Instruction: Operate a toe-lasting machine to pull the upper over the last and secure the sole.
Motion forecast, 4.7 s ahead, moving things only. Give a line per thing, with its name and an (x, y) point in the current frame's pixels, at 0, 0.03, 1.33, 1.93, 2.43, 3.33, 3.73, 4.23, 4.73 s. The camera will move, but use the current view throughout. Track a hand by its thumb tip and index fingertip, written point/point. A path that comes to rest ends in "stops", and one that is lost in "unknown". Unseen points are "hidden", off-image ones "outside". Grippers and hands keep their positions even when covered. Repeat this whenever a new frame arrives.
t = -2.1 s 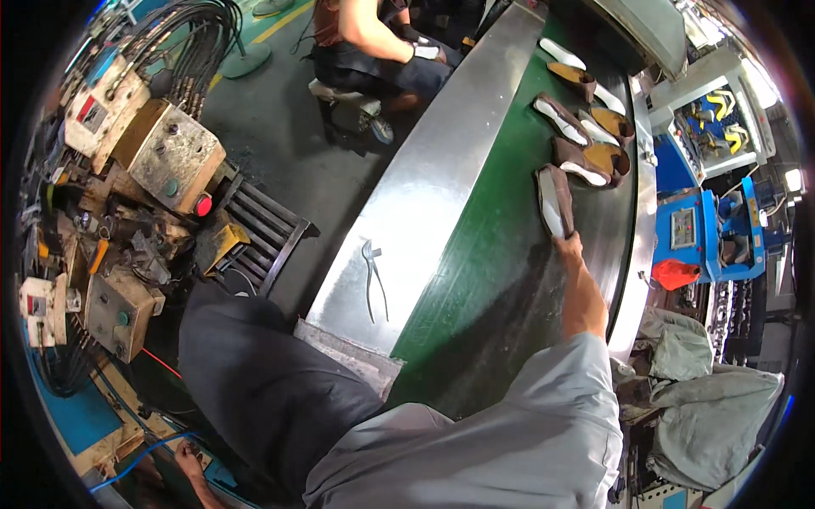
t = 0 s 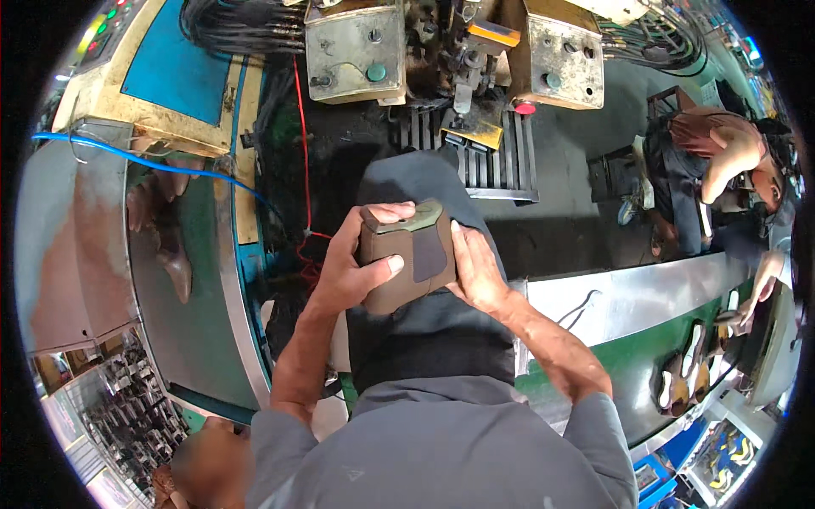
brown shoe on a last with white insole: (406, 258) (406, 258) (370, 257) (385, 254) (402, 251) (432, 209) (437, 225) (431, 227) (426, 221)
metal lasting pliers: (581, 308) (581, 308) (581, 308) (581, 308) hidden hidden (577, 310) (563, 257) (431, 211)
left hand: (395, 264)/(395, 221) (395, 263)/(395, 221) (345, 213)/(346, 188) (378, 250)/(354, 223) (391, 286)/(382, 239) (419, 235)/(411, 207) (429, 236)/(411, 217) (423, 245)/(415, 214) (431, 242)/(397, 204)
right hand: (447, 279)/(451, 226) (447, 279)/(451, 226) (384, 283)/(395, 238) (414, 263)/(407, 245) (435, 271)/(426, 251) (540, 237)/(542, 223) (560, 311)/(578, 317) (570, 268)/(551, 267) (452, 222)/(467, 219)

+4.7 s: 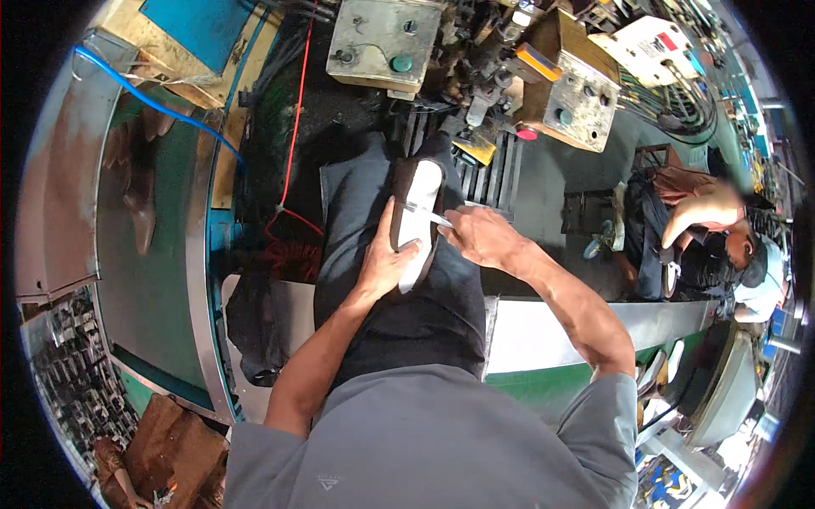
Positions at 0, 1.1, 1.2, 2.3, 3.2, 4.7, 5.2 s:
brown shoe on a last with white insole: (416, 223) (409, 226) (409, 227) (417, 221) (415, 223) (446, 216) (441, 208)
metal lasting pliers: (429, 215) (430, 173) (432, 168) (413, 240) (416, 208) (511, 245) (478, 265)
left hand: (418, 244)/(391, 199) (409, 215)/(396, 195) (408, 216)/(396, 196) (417, 264)/(391, 214) (418, 269)/(395, 215) (486, 171)/(470, 145) (441, 252)/(417, 193)
right hand: (445, 230)/(459, 230) (434, 197)/(453, 205) (437, 194)/(450, 203) (427, 252)/(447, 257) (432, 206)/(447, 212) (507, 255)/(497, 274) (476, 265)/(485, 267)

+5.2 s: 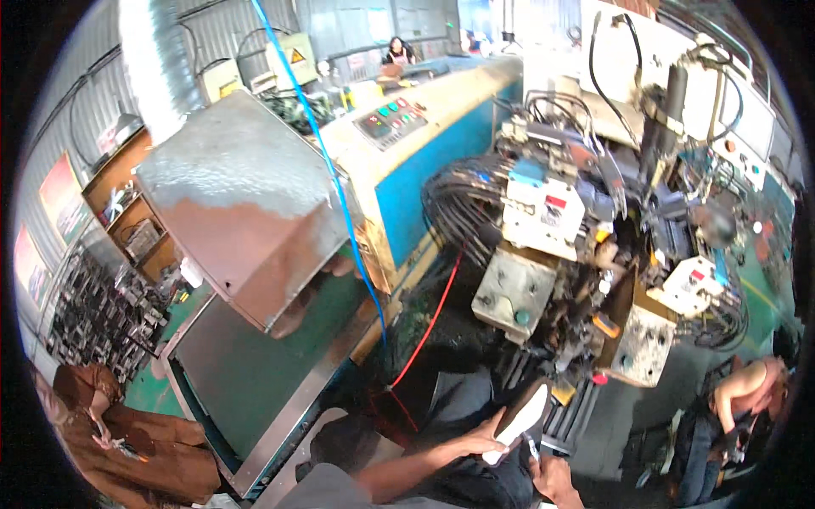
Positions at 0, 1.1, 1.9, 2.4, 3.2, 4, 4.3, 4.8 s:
brown shoe on a last with white insole: (518, 420) (510, 410) (510, 412) (506, 416) (510, 415) (529, 438) (511, 439) (460, 432)
metal lasting pliers: (534, 452) (514, 433) (524, 418) (536, 396) (542, 391) hidden hidden hidden
left hand: (507, 451)/(504, 406) (499, 439)/(483, 404) (497, 427)/(487, 398) (505, 419)/(490, 391) (515, 428)/(496, 394) (511, 452)/(553, 427) (498, 452)/(537, 446) (437, 392)/(440, 376)
right hand: (532, 461)/(538, 466) (518, 446)/(532, 449) (527, 433)/(539, 436) (537, 418)/(544, 401) (543, 410)/(550, 401) (551, 506)/(578, 499) (523, 472)/(545, 447) (476, 453)/(487, 450)

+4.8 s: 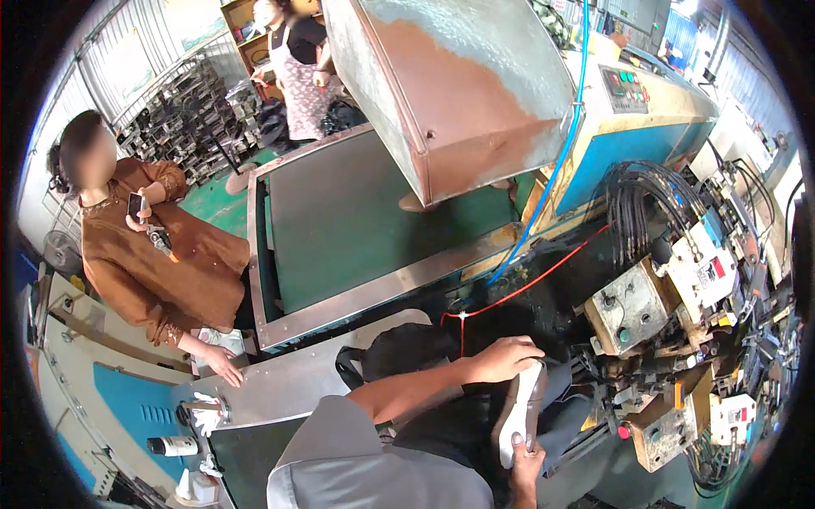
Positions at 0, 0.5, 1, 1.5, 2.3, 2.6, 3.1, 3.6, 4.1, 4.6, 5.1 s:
brown shoe on a last with white insole: (520, 410) (516, 408) (491, 408) (494, 413) (517, 382) (518, 383) (525, 395) (522, 406) (681, 400) (706, 366) (718, 351)
left hand: (533, 364)/(543, 351) (532, 352)/(539, 359) (508, 358)/(521, 380) (524, 368)/(525, 384) (511, 331)/(518, 324) (522, 346)/(524, 342) (531, 344)/(532, 341) (518, 359)/(520, 369) (573, 388)/(578, 383) (563, 403)/(574, 395) (555, 394)/(567, 386)
right hand: (516, 437)/(519, 438) (499, 450)/(518, 445) (469, 458)/(499, 444) (464, 459)/(494, 445) (510, 440)/(506, 407) (507, 440)/(503, 408) (503, 449)/(508, 418) (497, 462)/(512, 434) (627, 453)/(659, 426) (673, 383)/(697, 368) (688, 368)/(711, 354)

